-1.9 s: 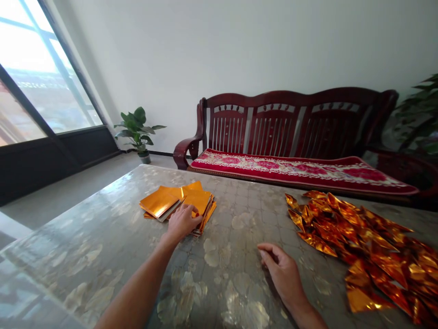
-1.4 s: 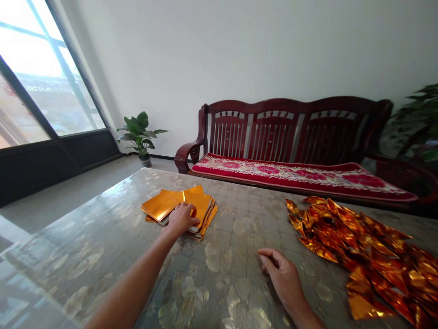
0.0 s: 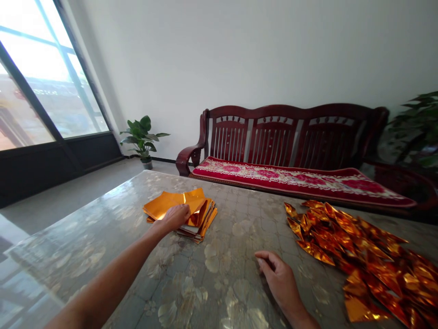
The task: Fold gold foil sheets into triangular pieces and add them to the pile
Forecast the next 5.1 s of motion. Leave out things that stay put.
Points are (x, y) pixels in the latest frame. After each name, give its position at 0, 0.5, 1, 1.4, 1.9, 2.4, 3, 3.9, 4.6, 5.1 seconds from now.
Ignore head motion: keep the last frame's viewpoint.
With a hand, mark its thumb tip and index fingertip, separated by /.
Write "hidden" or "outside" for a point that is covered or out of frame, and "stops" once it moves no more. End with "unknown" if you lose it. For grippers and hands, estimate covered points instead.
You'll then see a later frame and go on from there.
gold foil sheet with white back: (194, 207) (242, 237) (250, 244) (252, 241) stops
left hand: (189, 212)/(187, 218) (250, 244)/(250, 245) (231, 253)/(237, 232) (243, 254)/(245, 258) (243, 250)/(242, 257) (238, 249)/(235, 253) (239, 249)/(234, 252) (239, 249)/(232, 252) (238, 249)/(233, 249) (246, 263)/(251, 256)
right hand: (260, 258)/(255, 257) (248, 271)/(250, 242) (269, 263)/(254, 250) (264, 262)/(257, 251) (263, 255)/(261, 260) (261, 255)/(264, 261) stops

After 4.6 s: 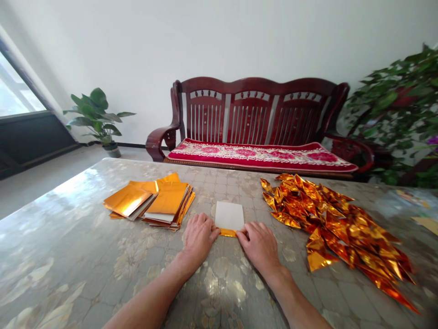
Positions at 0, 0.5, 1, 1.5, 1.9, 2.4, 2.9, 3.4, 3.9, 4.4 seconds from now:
gold foil sheet with white back: (229, 218) (229, 217) (228, 217) (228, 217) (229, 218) (229, 220) (236, 230) (226, 216) (236, 218) (235, 220)
left hand: (217, 229)/(212, 230) (225, 241)/(230, 233) (224, 247)/(232, 234) (219, 246)/(224, 240) (214, 245)/(219, 241) (224, 250)/(227, 244) (231, 242)/(238, 228) (224, 230)/(225, 233) (229, 234)/(229, 236) (226, 232)/(222, 236)
right hand: (240, 231)/(245, 236) (240, 229)/(245, 235) (242, 231)/(242, 230) (240, 239)/(233, 236) (254, 239)/(244, 240) (249, 229)/(250, 227) (247, 231)/(241, 226) (241, 231)/(236, 227) (236, 232)/(235, 235) (243, 234)/(238, 232)

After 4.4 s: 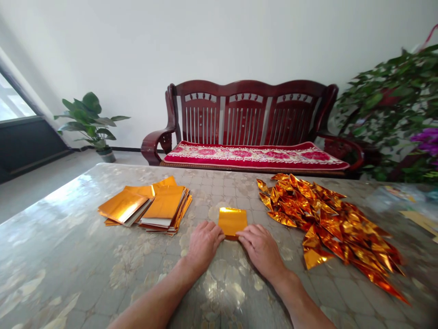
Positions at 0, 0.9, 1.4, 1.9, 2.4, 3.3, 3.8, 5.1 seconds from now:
gold foil sheet with white back: (233, 222) (232, 224) (233, 224) (232, 224) (231, 220) (231, 210) stops
left hand: (224, 234)/(220, 238) (222, 230)/(217, 237) (221, 230)/(216, 237) (221, 231)/(216, 236) (221, 228)/(215, 233) (221, 216)/(216, 219) (220, 216)/(219, 214) (223, 229)/(227, 226)
right hand: (241, 236)/(236, 234) (246, 230)/(244, 236) (245, 231)/(245, 235) (245, 231)/(245, 234) (242, 228)/(243, 229) (242, 215)/(242, 217) (242, 215)/(242, 217) (251, 214)/(250, 215)

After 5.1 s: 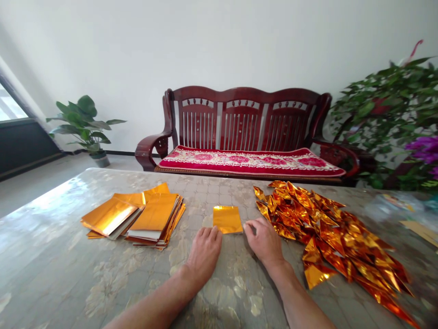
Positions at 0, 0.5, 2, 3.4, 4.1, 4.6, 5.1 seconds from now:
left hand: (218, 241)/(221, 238) (222, 242)/(227, 240) (223, 229)/(220, 233) (218, 222)/(212, 227) (218, 223)/(212, 226) (221, 232)/(224, 231) (222, 240)/(228, 229)
right hand: (247, 224)/(246, 226) (242, 223)/(242, 224) (234, 230)/(232, 232) (237, 223)/(237, 225) (236, 223)/(236, 224) (236, 223)/(236, 224) (232, 224)/(236, 216)

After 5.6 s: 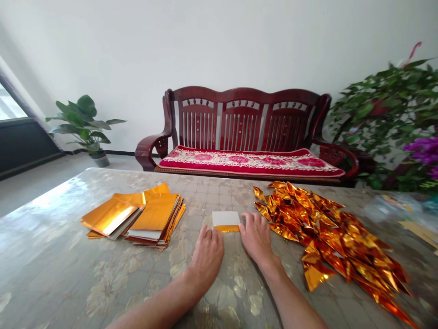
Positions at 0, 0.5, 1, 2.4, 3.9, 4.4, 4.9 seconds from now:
left hand: (217, 242)/(219, 235) (208, 228)/(218, 218) (215, 228)/(221, 226) (214, 230)/(220, 214) (219, 235)/(223, 232) (218, 230)/(218, 233) (218, 227)/(220, 231)
right hand: (242, 223)/(244, 215) (236, 232)/(233, 233) (225, 241)/(223, 244) (232, 227)/(225, 225) (232, 232)/(229, 230) (245, 237)/(231, 225) (235, 221)/(235, 227)

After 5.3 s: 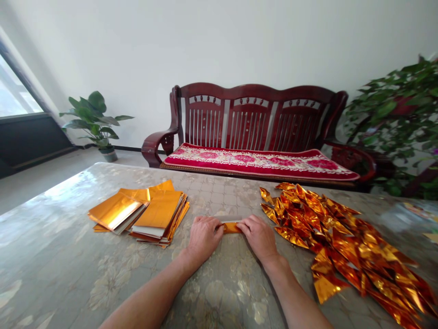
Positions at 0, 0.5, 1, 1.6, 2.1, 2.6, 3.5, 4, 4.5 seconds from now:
left hand: (221, 226)/(220, 232) (219, 228)/(218, 230) (216, 225)/(214, 229) (216, 225)/(214, 228) (217, 224)/(212, 227) (216, 221)/(211, 228) (215, 223)/(212, 220) (219, 226)/(211, 223) (215, 222)/(212, 227)

